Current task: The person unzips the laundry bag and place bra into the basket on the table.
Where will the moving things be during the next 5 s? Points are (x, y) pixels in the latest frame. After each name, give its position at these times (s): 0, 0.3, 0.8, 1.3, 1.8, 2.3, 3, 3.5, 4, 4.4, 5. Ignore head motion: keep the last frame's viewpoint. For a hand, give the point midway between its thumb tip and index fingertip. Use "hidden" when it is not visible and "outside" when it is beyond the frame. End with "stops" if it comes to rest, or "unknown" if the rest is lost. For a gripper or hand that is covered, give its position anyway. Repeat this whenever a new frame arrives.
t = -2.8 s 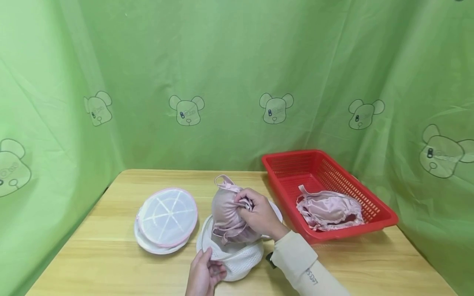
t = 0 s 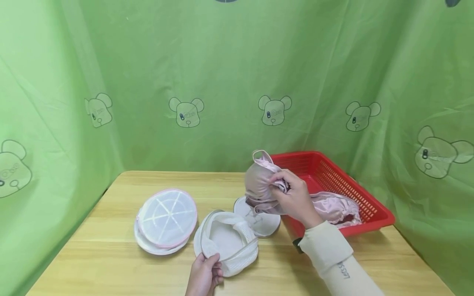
pink satin bra: (262, 184) (269, 182) (279, 179) (291, 175) (301, 172) (310, 172) (310, 176) (309, 176) (307, 181) (306, 199) (306, 199)
right hand: (282, 184) (290, 182) (300, 179) (312, 176) (321, 174) (329, 173) (329, 173) (329, 171) (328, 170) (325, 170) (319, 180)

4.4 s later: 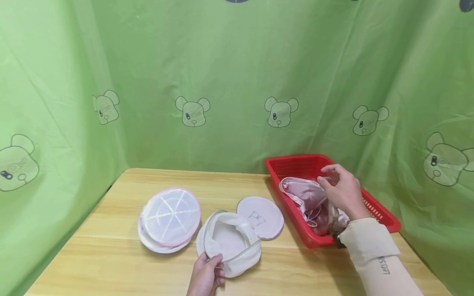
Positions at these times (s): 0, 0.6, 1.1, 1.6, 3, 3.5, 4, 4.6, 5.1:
white mesh laundry bag with gray trim: (231, 243) (229, 244) (229, 244) (235, 241) (240, 230) (242, 217) (244, 208) stops
left hand: (234, 253) (234, 252) (231, 250) (211, 241) (195, 239) (190, 239) (189, 239) (186, 241) (202, 244)
right hand: (331, 173) (324, 183) (308, 186) (281, 200) (230, 279) (238, 262) (242, 253) (237, 255) (230, 244)

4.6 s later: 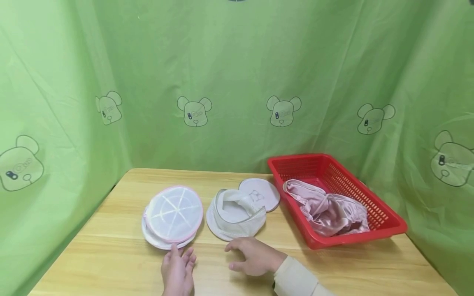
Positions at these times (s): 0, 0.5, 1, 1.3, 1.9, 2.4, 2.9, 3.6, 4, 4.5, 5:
white mesh laundry bag with pink trim: (173, 215) (176, 218) (186, 220) (188, 220) (188, 217) (195, 214) (202, 214) (208, 216) (206, 217) (203, 220) (202, 222)
left hand: (187, 241) (204, 244) (218, 247) (219, 247) (222, 248) (220, 250) (224, 247) (200, 231) (205, 234) stops
right hand: (238, 256) (231, 244) (223, 234) (221, 230) (218, 226) (231, 211) (240, 207) (245, 208) (244, 212) stops

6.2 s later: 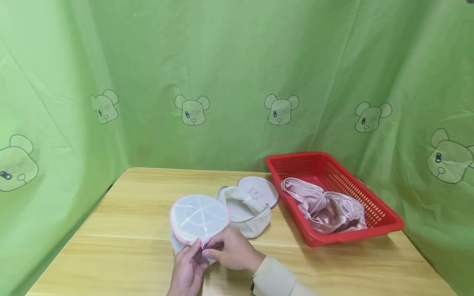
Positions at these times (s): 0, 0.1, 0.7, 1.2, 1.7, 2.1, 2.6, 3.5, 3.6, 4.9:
left hand: (214, 235) (211, 232) (208, 233) (213, 237) (213, 235) (212, 235) (209, 234) (204, 233) stops
right hand: (215, 250) (215, 250) (215, 249) (215, 249) (217, 248) (224, 248) (228, 246) (234, 243) (235, 242) (241, 236)

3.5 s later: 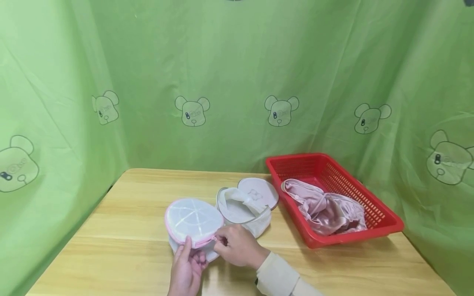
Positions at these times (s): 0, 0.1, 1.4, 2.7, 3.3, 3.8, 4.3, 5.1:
left hand: (204, 234) (204, 234) (203, 232) (198, 231) (193, 231) (200, 233) (208, 239) (207, 239)
right hand: (234, 244) (235, 243) (242, 237) (248, 232) (250, 231) (247, 236) (244, 241) (243, 246)

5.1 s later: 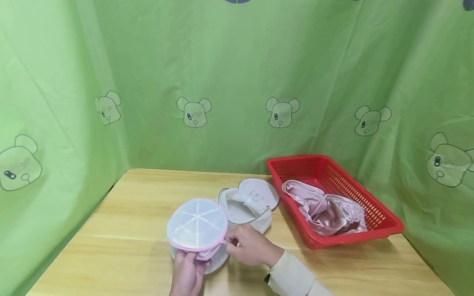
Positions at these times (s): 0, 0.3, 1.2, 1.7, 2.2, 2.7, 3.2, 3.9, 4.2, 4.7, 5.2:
white mesh laundry bag with pink trim: (197, 228) (197, 228) (196, 229) (197, 230) (198, 231) (200, 231) (203, 231) (207, 234) (205, 234) stops
left hand: (208, 239) (207, 239) (204, 237) (205, 239) (204, 238) (203, 237) (203, 233) (224, 248) (214, 236) (206, 234) (213, 236)
right hand: (244, 246) (244, 246) (247, 242) (249, 238) (250, 235) (251, 231) (254, 228) (255, 224) (253, 227) (252, 233) (252, 236)

